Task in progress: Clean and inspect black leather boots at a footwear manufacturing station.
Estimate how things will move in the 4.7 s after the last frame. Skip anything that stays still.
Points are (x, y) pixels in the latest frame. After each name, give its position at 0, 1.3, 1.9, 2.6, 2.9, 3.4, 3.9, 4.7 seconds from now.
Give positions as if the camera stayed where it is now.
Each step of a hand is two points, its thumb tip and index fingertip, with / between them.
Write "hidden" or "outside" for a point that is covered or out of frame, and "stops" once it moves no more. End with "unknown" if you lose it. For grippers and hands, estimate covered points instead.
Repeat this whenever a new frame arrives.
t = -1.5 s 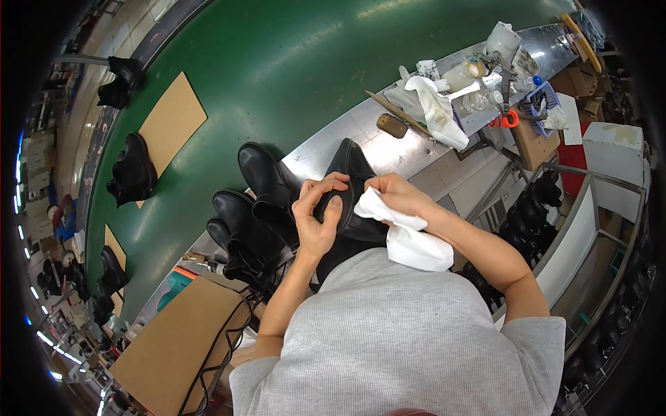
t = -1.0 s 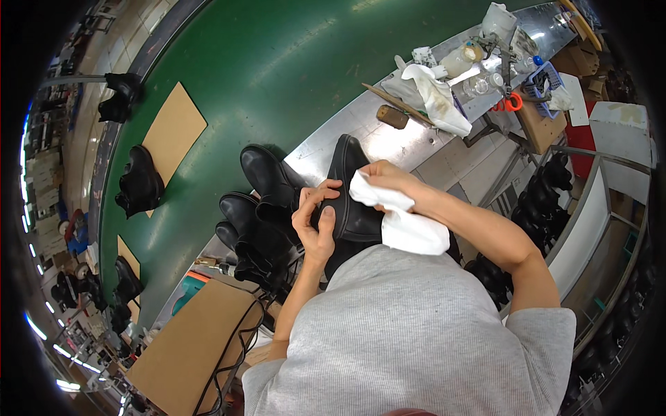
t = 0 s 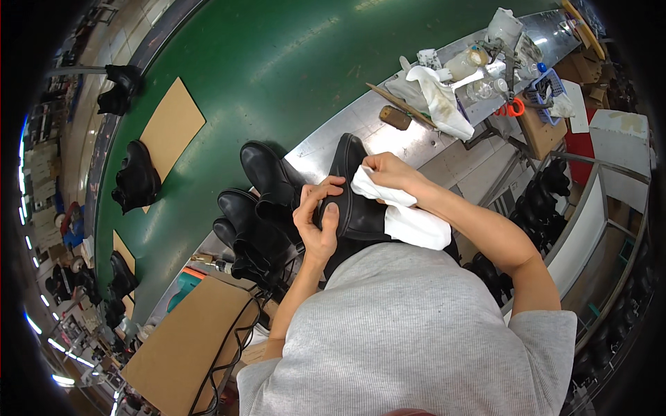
black leather ankle boot: (352, 192) (355, 199) (272, 109) (293, 83) (298, 94) (315, 100) (315, 98) (300, 60)
white cloth: (406, 213) (407, 217) (388, 151) stops
stained white rag: (441, 102) (441, 102) (436, 97) (454, 159) (467, 149) (467, 101) (476, 75) (410, 125)
pale plastic bottle: (461, 66) (461, 66) (461, 66) (461, 66) (461, 66) (482, 55) (485, 48) (467, 71)
left hand: (338, 206)/(339, 192) (327, 210)/(331, 200) (269, 161)/(252, 152) (266, 124)/(284, 111) (267, 135)/(290, 123) (279, 138)/(302, 130) (277, 137)/(303, 129) (308, 106)/(295, 107)
right hand: (362, 178)/(361, 186) (370, 184)/(352, 188) (446, 98)/(453, 92) (449, 175)/(440, 154) (465, 128)/(460, 121) (464, 96)/(475, 69) (470, 80)/(476, 55) (400, 88)/(379, 86)

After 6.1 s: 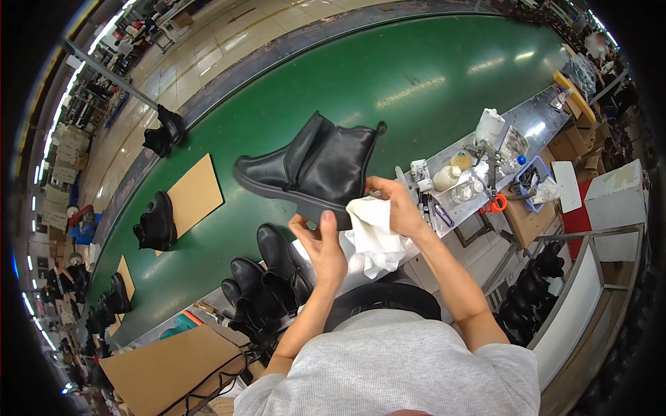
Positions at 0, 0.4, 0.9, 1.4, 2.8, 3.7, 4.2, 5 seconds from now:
black leather ankle boot: (312, 170) (318, 168) (286, 195) (336, 211) (306, 197) (190, 184) (190, 190) (190, 190)
black leather ankle boot: (279, 260) (279, 260) (279, 260) (270, 249) (241, 247) (177, 195) (175, 211) (175, 211)
stained white rag: (370, 218) (355, 209) (389, 202) (420, 195) stops
black leather ankle boot: (172, 124) (172, 124) (172, 124) (172, 124) (172, 124) (172, 124) (172, 124) (197, 125)
black leather ankle boot: (157, 140) (157, 140) (157, 140) (157, 140) (157, 140) (157, 140) (157, 140) (174, 135)
left hand: (327, 214)/(312, 212) (300, 209)/(320, 203) (267, 232)/(287, 219) (282, 269)/(285, 259) (258, 251)/(261, 237) (174, 216)/(186, 221) (164, 157)/(146, 145) (178, 136)/(177, 131)
right hand: (361, 207)/(355, 196) (345, 194)/(348, 183) (397, 193)/(384, 178) (342, 209)/(322, 221) (321, 209)/(313, 213) (201, 208)/(209, 210) (275, 156)/(275, 134) (261, 159)/(265, 131)

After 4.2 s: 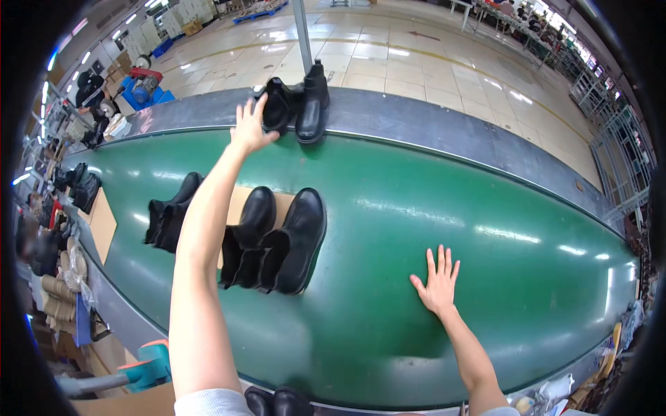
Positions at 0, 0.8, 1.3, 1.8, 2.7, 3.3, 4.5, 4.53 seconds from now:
black leather ankle boot: (311, 104) (373, 164) (432, 405) outside outside outside outside outside
black leather ankle boot: (277, 106) (337, 158) outside outside outside stops
left hand: (274, 135)/(264, 93) (335, 157)/(338, 144) outside outside/(394, 385) outside outside outside outside
right hand: (413, 279)/(432, 251) (408, 290)/(436, 252) outside/(503, 388) outside outside outside outside outside

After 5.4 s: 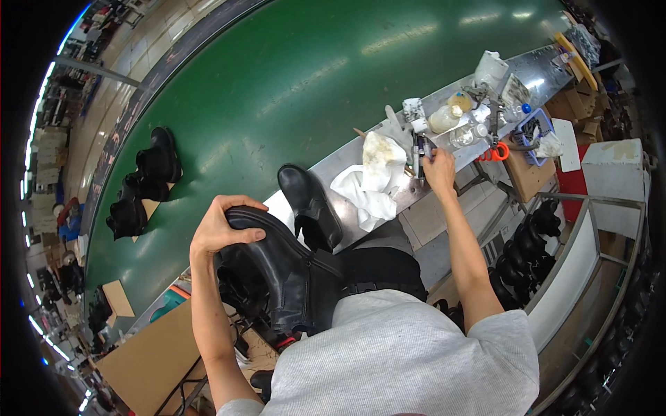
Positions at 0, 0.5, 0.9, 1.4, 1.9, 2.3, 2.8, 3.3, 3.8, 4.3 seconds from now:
black leather ankle boot: (289, 270) (285, 274) (293, 269) (290, 271) (286, 271) (287, 269) (287, 269) (289, 269) (283, 238) (285, 222)
thin touch-up pen: hidden (434, 137) (427, 149) (370, 146) (285, 236) (269, 232) (290, 238) (297, 190) (411, 164) (411, 164)
small white jar: (420, 125) (420, 125) (414, 134) (322, 138) (221, 215) (224, 212) (230, 208) (263, 180) (409, 138) (409, 138)
left hand: (261, 238)/(262, 214) (255, 242)/(258, 222) (264, 235)/(264, 218) (262, 243)/(263, 218) (262, 242)/(260, 221) (263, 240)/(261, 221) (263, 240)/(262, 220) (259, 241)/(259, 216) (262, 180)/(258, 190) (266, 232)/(286, 218)
right hand: (428, 159)/(435, 155) (433, 147)/(441, 142) (424, 156)/(430, 150) (374, 160)/(376, 155) (307, 244)/(287, 225) (296, 238)/(273, 224) (316, 243)/(297, 232) (310, 198)/(303, 181) (340, 191)/(340, 183) (324, 182)/(313, 192)

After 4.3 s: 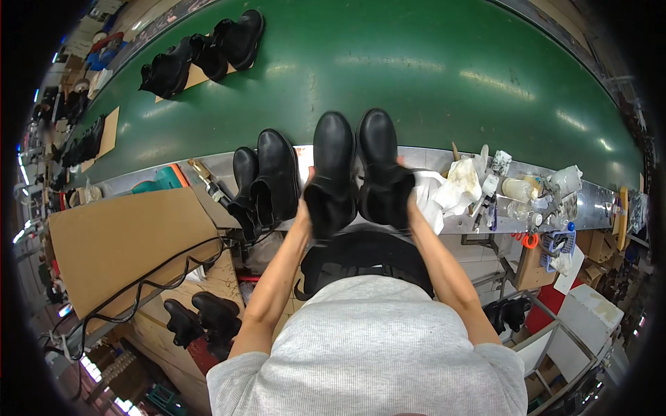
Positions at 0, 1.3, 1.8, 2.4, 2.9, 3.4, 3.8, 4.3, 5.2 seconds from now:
black leather ankle boot: (332, 175) (342, 106) (340, 129) (338, 172) (327, 170) (333, 161) (330, 153) (222, 89) hidden
black leather ankle boot: (383, 170) (388, 101) (387, 127) (372, 171) (418, 165) (454, 152) (384, 146) (237, 67) hidden
left hand: (309, 173)/(334, 171) (308, 123)/(344, 127) (320, 148)/(340, 142) (351, 162)/(310, 149) (318, 146)/(332, 140) (307, 132)/(357, 116) (345, 133)/(327, 122) (228, 66)/(215, 75) (339, 44)/(370, 26)
right hand: (398, 166)/(376, 166) (415, 104)/(394, 113) (408, 129)/(388, 131) (363, 167)/(396, 145) (412, 149)/(394, 143) (456, 139)/(408, 119) (384, 125)/(380, 121) (245, 57)/(256, 63) (473, 277)/(474, 274)

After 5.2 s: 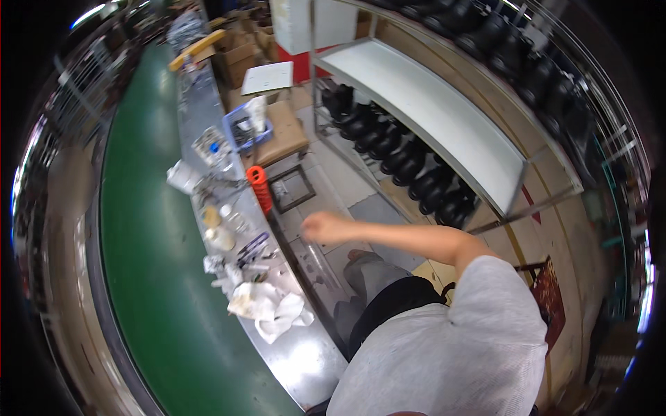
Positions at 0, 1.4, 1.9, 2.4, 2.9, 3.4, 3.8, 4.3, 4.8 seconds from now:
pair of black boots: (480, 386) (480, 386) (480, 386) (476, 385) (476, 382) (493, 379) (498, 367) stops
black Chelsea boot: hidden hidden (521, 387) (521, 387) (521, 387) (521, 387) (521, 387) (510, 389) (518, 407)
black Chelsea boot: hidden hidden (506, 400) (506, 400) (506, 400) (506, 400) (506, 400) (497, 401) outside
left hand: outside (328, 316)/(325, 314) (378, 347)/(377, 344) (492, 379)/(498, 376) (485, 375)/(486, 373) (499, 366)/(500, 365) (508, 368)/(506, 362) (509, 381)/(511, 382) (515, 386)/(526, 397)
right hand: (303, 246)/(303, 239) (345, 242)/(331, 242) (339, 306)/(329, 315) (373, 351)/(366, 359) (378, 352)/(372, 359) (389, 346)/(384, 354) (474, 378)/(469, 382) (495, 396)/(489, 402) (491, 401)/outside

